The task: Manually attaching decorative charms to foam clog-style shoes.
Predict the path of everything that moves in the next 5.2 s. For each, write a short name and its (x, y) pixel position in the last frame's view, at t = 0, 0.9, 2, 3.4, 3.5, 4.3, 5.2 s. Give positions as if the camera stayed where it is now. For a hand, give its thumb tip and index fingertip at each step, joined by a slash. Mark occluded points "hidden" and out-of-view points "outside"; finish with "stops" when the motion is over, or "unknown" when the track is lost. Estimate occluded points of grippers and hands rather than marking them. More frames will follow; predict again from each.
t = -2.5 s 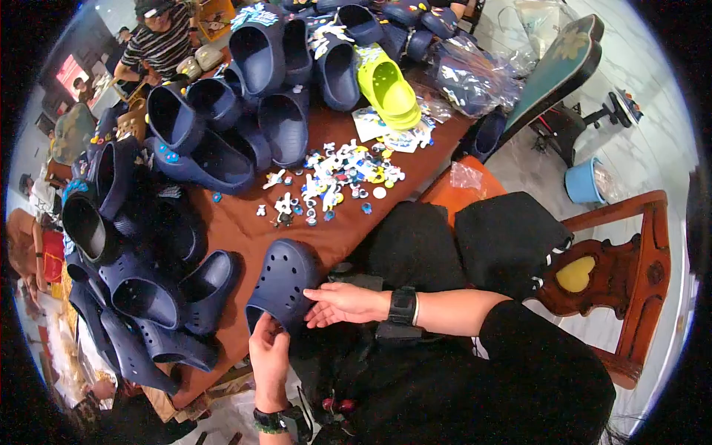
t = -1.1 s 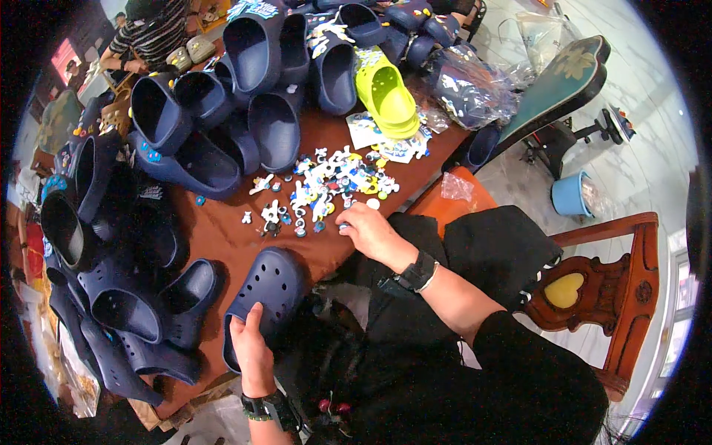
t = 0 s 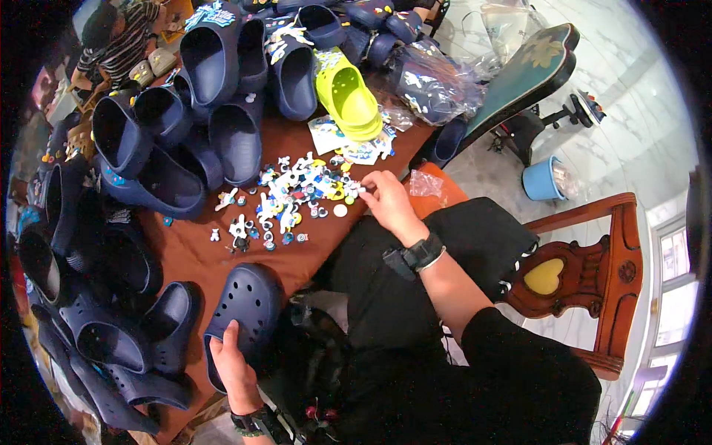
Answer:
white heart charm: (363, 189) (335, 208) (259, 285) stops
left hand: (231, 323)/(228, 314) (235, 323)/(234, 316) (245, 320)/(245, 312) stops
right hand: (363, 195)/(367, 186) (335, 214)/(334, 205) (262, 286)/(267, 279) (332, 438)/(323, 443) outside outside (282, 235)/(267, 225)

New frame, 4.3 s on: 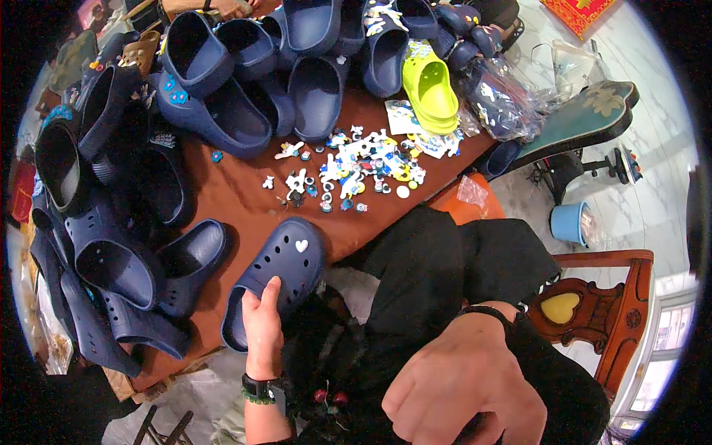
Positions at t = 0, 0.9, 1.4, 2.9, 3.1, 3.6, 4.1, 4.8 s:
white heart charm: hidden hidden (335, 187) (307, 263) stops
white heart charm: hidden hidden hidden hidden hidden hidden (334, 176) (305, 284)
right hand: outside (339, 199)/(327, 186) (337, 195)/(336, 187) (307, 260)/(324, 216) (305, 261)/(321, 212) (329, 194)/(330, 180) (336, 183)/(337, 179) (310, 287)/(307, 279)

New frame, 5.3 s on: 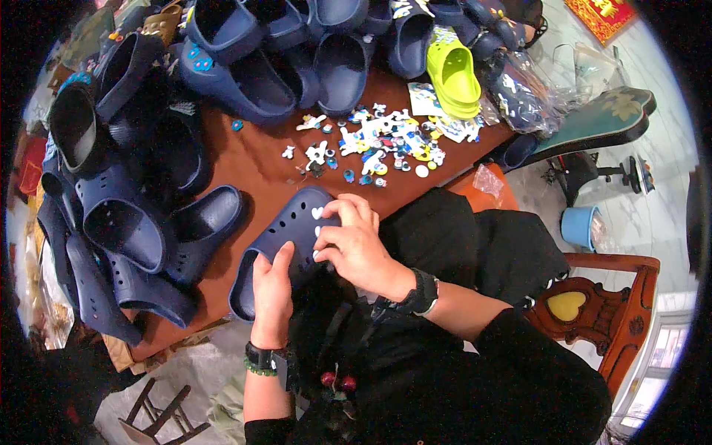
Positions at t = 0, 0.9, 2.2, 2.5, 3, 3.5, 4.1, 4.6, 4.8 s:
white heart charm: hidden hidden hidden hidden (421, 131) (338, 242) (310, 260) (305, 260) (304, 259)
right hand: (321, 256)/(324, 249) (296, 232)/(290, 209) (414, 121)/(414, 118) (441, 124)/(437, 119) (424, 131)/(423, 126) (343, 245)/(334, 237) (315, 262)/(318, 253) (307, 248)/(303, 238) (297, 240)/(289, 222)

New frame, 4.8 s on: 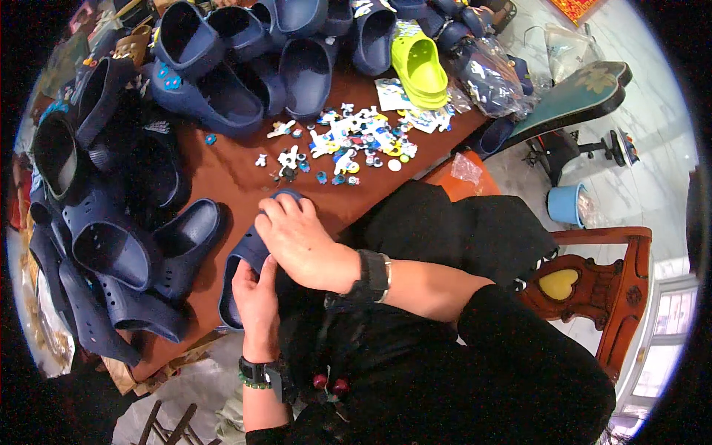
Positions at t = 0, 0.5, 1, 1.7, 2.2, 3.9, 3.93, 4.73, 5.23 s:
white heart charm: (286, 262) (286, 259) (287, 258) (289, 258) hidden hidden hidden (291, 260) (299, 269)
white heart charm: hidden hidden (377, 161) (339, 205) (281, 273) hidden hidden (285, 269) (293, 278)
white heart charm: hidden hidden hidden hidden hidden hidden hidden (364, 144) (304, 194)
left hand: (272, 257)/(269, 245) (274, 261)/(271, 252) (262, 258)/(265, 251) (262, 255)/(267, 254) (264, 255)/(265, 272) (272, 264)/(268, 255) (272, 262)/(269, 254) (258, 253)/(260, 247) (285, 263)/(279, 243)
right hand: (278, 244)/(268, 227) (325, 205)/(323, 182) (376, 169)/(380, 158) (338, 206)/(333, 203) (292, 273)/(290, 269) (285, 261)/(263, 224) (287, 259)/(265, 224) (363, 158)/(372, 149) (306, 197)/(305, 190)

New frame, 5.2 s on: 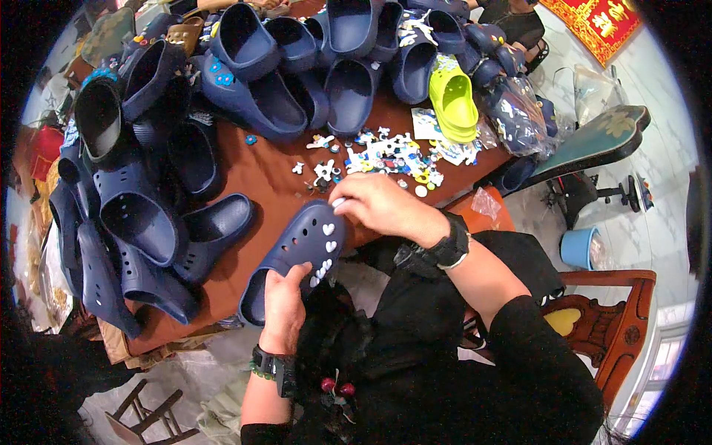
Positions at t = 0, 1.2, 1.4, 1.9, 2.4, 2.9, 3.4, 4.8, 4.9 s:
white heart charm: (328, 229) (338, 239) (339, 241) (340, 245) (341, 243) (340, 243) (334, 245) (335, 238) (336, 238)
white heart charm: (330, 246) (336, 255) (341, 257) (342, 259) (341, 258) (342, 259) (336, 259) stops
white heart charm: (326, 265) (332, 273) (336, 274) (336, 276) (336, 275) (336, 276) (332, 276) stops
white heart charm: (320, 274) (325, 280) (330, 283) (331, 285) (330, 284) (330, 285) (326, 284) stops
white heart charm: (314, 281) (319, 288) (323, 290) (323, 292) (324, 293) (323, 294) (319, 293) (316, 288) (318, 287)
white heart charm: (338, 204) (319, 233) (325, 235) (327, 237) (326, 235) (326, 236) (320, 237) (321, 229) (321, 230)
right hand: (340, 207)/(340, 200) (320, 234)/(310, 211) (328, 238)/(316, 209) (329, 240)/(316, 217) (325, 240)/(314, 216) (325, 241)/(313, 214) (319, 242)/(309, 213) (321, 229)/(312, 206) (320, 231)/(313, 207)

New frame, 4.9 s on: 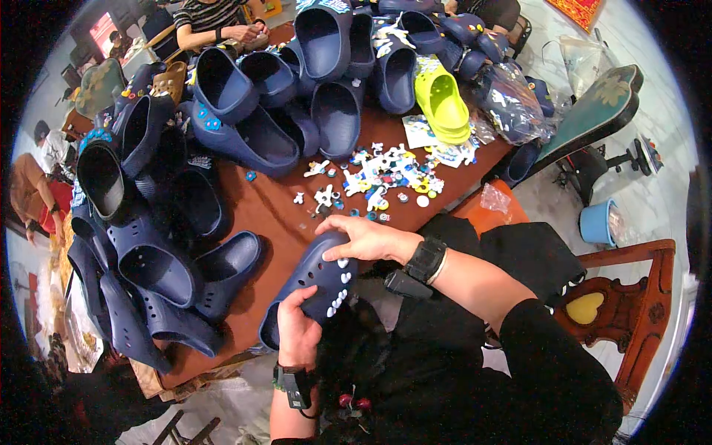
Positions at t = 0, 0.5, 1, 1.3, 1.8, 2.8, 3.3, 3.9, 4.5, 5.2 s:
white heart charm: (343, 263) (335, 263) (335, 262) (337, 262) (336, 258) (347, 281) (346, 285) (348, 287) (335, 274) (341, 271)
white heart charm: (346, 277) (339, 279) (338, 278) (341, 278) (339, 275) (345, 297) (345, 301) (347, 302) (338, 288) (341, 286)
white heart charm: (343, 294) (335, 296) (335, 296) (338, 296) (336, 292) (341, 306) (340, 310) (344, 310) (334, 305) (336, 302)
white heart charm: (337, 303) (329, 305) (329, 304) (332, 305) (331, 302) (336, 316) (335, 318) (339, 319) (328, 313) (330, 310)
white heart charm: (332, 311) (323, 313) (323, 311) (325, 312) (324, 309) hidden hidden hidden (321, 322) (324, 318)
white heart charm: hidden hidden hidden (379, 149) (327, 241) (323, 273) (322, 277) (322, 280) (314, 275) (319, 272)
left hand: (311, 288)/(317, 271) (293, 281)/(301, 278) (295, 279)/(292, 284) (297, 279)/(300, 282) (297, 277)/(305, 275) (310, 288)/(315, 279) (313, 286)/(314, 276) (317, 290)/(315, 281) (287, 289)/(297, 284) (290, 287)/(297, 282)
right hand: (326, 259)/(316, 235) (348, 191)/(349, 183) (370, 157)/(379, 149) (385, 154)/(384, 146) (332, 242)/(328, 236) (324, 272)/(306, 243) (326, 279)/(303, 244) (325, 283)/(303, 243) (323, 269)/(315, 245) (338, 196)/(339, 190)

